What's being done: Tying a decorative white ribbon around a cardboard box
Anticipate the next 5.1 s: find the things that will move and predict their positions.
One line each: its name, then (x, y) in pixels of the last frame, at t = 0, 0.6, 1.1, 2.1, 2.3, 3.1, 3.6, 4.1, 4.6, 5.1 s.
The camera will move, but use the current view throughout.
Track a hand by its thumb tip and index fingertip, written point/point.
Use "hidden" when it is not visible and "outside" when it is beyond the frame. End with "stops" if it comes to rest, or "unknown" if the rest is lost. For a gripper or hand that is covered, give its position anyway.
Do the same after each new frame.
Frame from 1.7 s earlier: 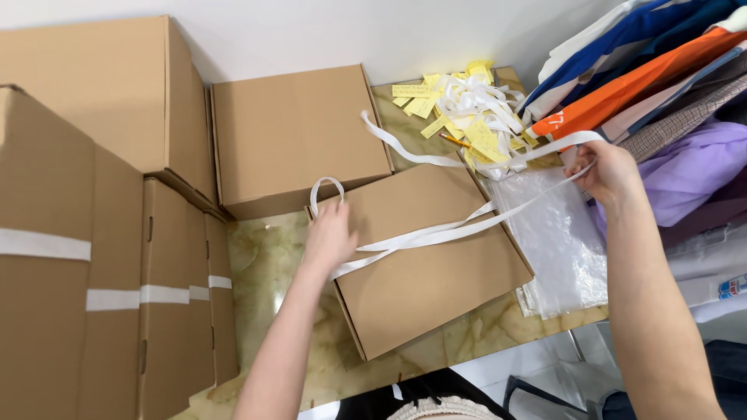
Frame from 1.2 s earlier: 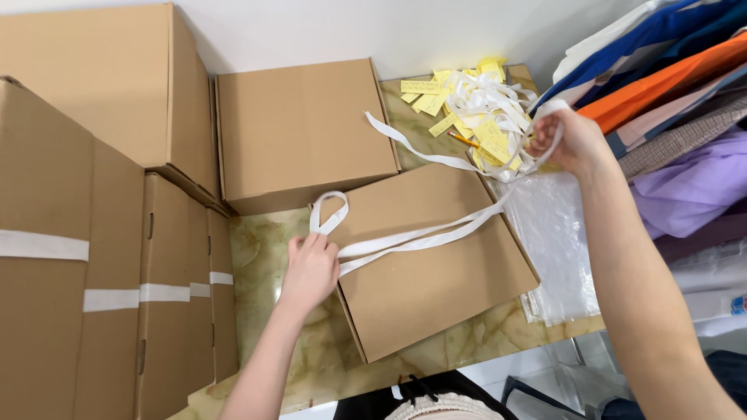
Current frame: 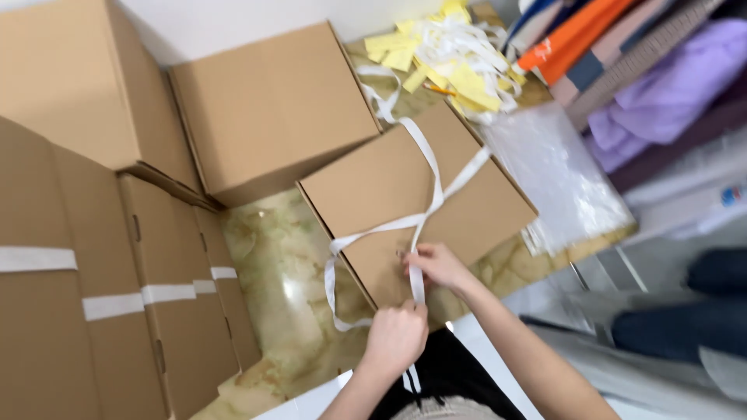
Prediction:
long white ribbon: (425, 217) (435, 214) (457, 199) (487, 176) (488, 172) (477, 183) (473, 183) (469, 182) (443, 169) (436, 175)
left hand: (423, 323)/(417, 322) (419, 233)/(407, 219) (426, 224)/(421, 219) (416, 191)/(409, 189) (414, 191)/(407, 186) (449, 199)/(437, 205) (442, 202)/(436, 202) (451, 158)/(462, 141) (392, 132)/(388, 133) (370, 126)/(367, 129)
right hand: (405, 256)/(407, 265) (437, 266)/(439, 265) (479, 252)/(478, 253) (592, 269)/(567, 261) (629, 253)/(591, 238) (471, 209)/(480, 205) (473, 186)/(474, 188) (456, 205)/(455, 205) (451, 210)/(451, 200) (455, 219)/(445, 231)

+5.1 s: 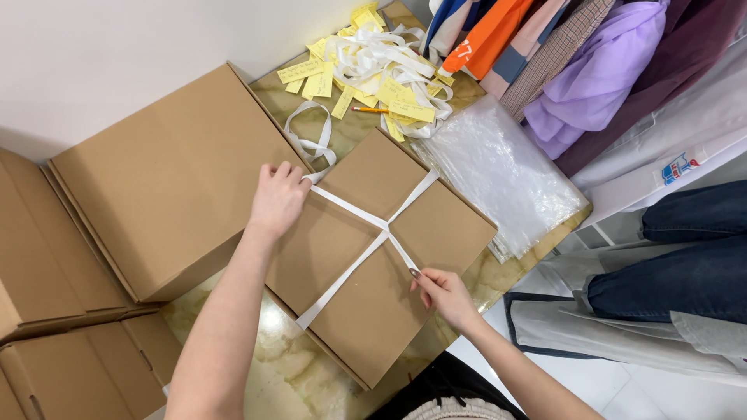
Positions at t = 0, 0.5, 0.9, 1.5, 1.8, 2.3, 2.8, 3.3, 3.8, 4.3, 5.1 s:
flat brown cardboard box: (373, 254) (360, 272) (358, 275) (380, 282) (398, 281) (412, 284) (412, 291) stops
long white ribbon: (386, 228) (362, 253) (363, 254) (390, 260) (410, 262) (412, 266) (411, 271) (417, 276) (416, 270) (428, 270) (433, 265)
left hand: (302, 187)/(301, 190) (286, 188)/(286, 194) (261, 211)/(270, 218) (296, 238)/(297, 245) (318, 244)/(318, 249) (319, 294)/(320, 301) (300, 314)/(305, 317) (307, 298)/(310, 301) (319, 293)/(325, 286) (321, 305)/(309, 278) (341, 281)/(331, 275)
right hand: (417, 275)/(410, 289) (407, 295)/(406, 313) (408, 314)/(416, 337) (453, 318)/(454, 333) (480, 303)/(482, 324) (492, 268)/(495, 287) (501, 277)/(517, 293) (500, 279)/(513, 299) (506, 286)/(506, 296) stops

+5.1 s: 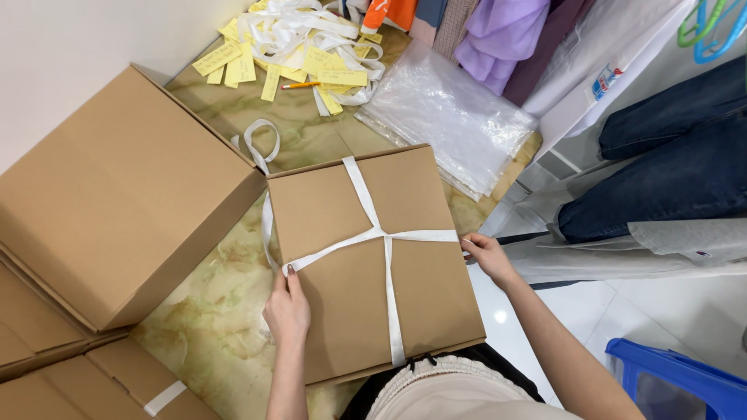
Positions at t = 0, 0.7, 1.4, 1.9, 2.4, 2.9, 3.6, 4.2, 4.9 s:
flat brown cardboard box: (376, 261) (377, 259) (386, 245) (379, 237) (348, 250) (301, 282) (278, 254) (236, 283) (182, 343)
long white ribbon: (384, 233) (385, 233) (385, 220) (354, 217) (302, 233) (252, 263) (260, 276) (267, 232) (270, 269)
left hand: (290, 270)/(283, 266) (291, 264)/(294, 276) (293, 261)/(291, 270) (285, 258)/(280, 269) (278, 264)/(272, 277) (258, 411)/(234, 367) (343, 379)/(257, 417) (325, 383)/outside outside
right hand: (460, 242)/(461, 250) (459, 242)/(456, 248) (471, 225)/(471, 230) (464, 210)/(464, 217) (383, 242)/(392, 258) (353, 256)/(373, 274) (333, 295)/(354, 306) (353, 274)/(361, 283) (365, 300)/(368, 307)

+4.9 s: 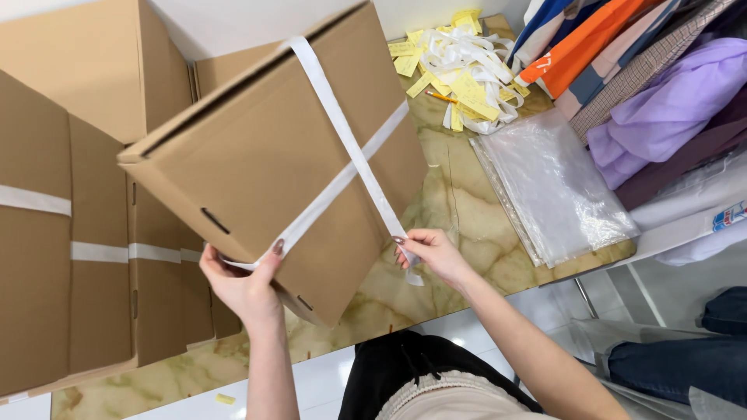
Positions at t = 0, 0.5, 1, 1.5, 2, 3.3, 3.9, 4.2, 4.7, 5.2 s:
flat brown cardboard box: (286, 163) (247, 102) (268, 93) (275, 132) (388, 236) (397, 233) stops
long white ribbon: (360, 159) (349, 114) (351, 107) (348, 137) (426, 230) (400, 220) (395, 219) (393, 224) stops
left hand: (288, 245)/(223, 234) (201, 242)/(144, 240) (126, 273)/(132, 311) (180, 273)/(178, 266) (318, 278)/(304, 265) (416, 260)/(402, 259) (397, 255)/(394, 257) (390, 253)/(390, 253) (383, 249)/(384, 249) (389, 244)/(387, 252)
right hand: (400, 242)/(398, 249) (418, 238)/(409, 220) (419, 195)/(420, 181) (467, 293)/(475, 298) (564, 299)/(565, 304) (438, 193)/(433, 169) (416, 257)/(421, 249) (396, 282)/(399, 276) (396, 261)/(401, 248) (392, 259)/(390, 256)

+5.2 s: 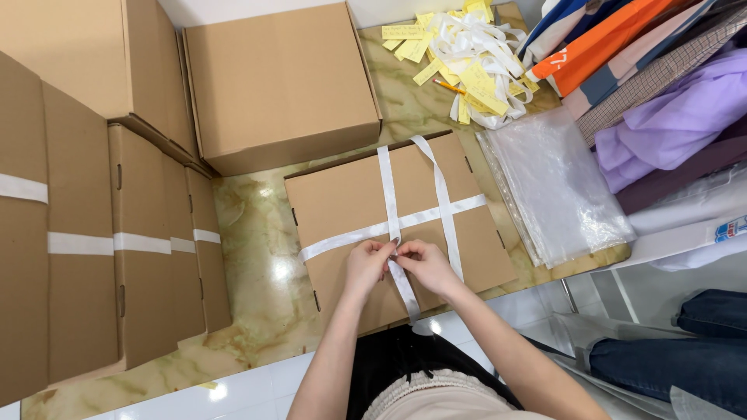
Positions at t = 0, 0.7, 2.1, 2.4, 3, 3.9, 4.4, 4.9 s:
long white ribbon: (394, 226) (385, 225) (378, 218) (377, 224) (379, 228) (393, 233) (395, 227) (397, 225)
left hand: (395, 246)/(391, 253) (388, 226)/(389, 233) (363, 225)/(359, 222) (381, 239)/(375, 249) (425, 311)/(418, 327) (410, 281)/(411, 288) (407, 290)/(408, 298) (408, 284)/(414, 300)
right hand: (396, 261)/(394, 257) (395, 284)/(389, 284) (376, 223)/(373, 228) (376, 225)/(373, 226) (408, 255)/(407, 265) (397, 356)/(393, 371) (438, 195)/(456, 180) (441, 110)/(436, 115)

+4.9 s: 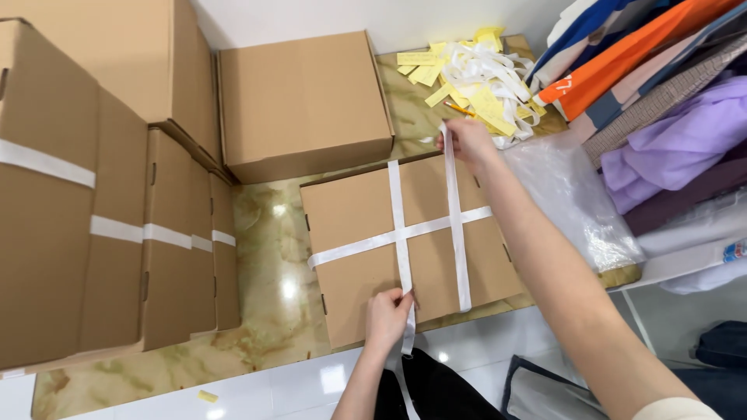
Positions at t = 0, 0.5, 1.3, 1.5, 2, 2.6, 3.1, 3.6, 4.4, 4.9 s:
long white ribbon: (400, 234) (399, 239) (409, 232) (408, 230) (408, 229) (412, 220) (408, 225) (407, 227) (403, 234) (408, 229)
left hand: (409, 294)/(414, 310) (406, 283)/(388, 284) (411, 235)/(408, 234) (412, 230)/(410, 232) (416, 218)/(410, 232) (414, 194)/(413, 198) (401, 207)/(389, 186) (400, 256)/(388, 228) (404, 307)/(400, 312) (414, 323)/(405, 330)
right hand: (446, 127)/(440, 132) (473, 281)/(475, 286) (465, 267)/(461, 270) (461, 253)/(458, 255) (433, 237)/(432, 237) (439, 225)/(438, 214) (417, 161)/(417, 165) (399, 136)/(400, 140) (398, 151)/(402, 157) (384, 127)/(394, 136)

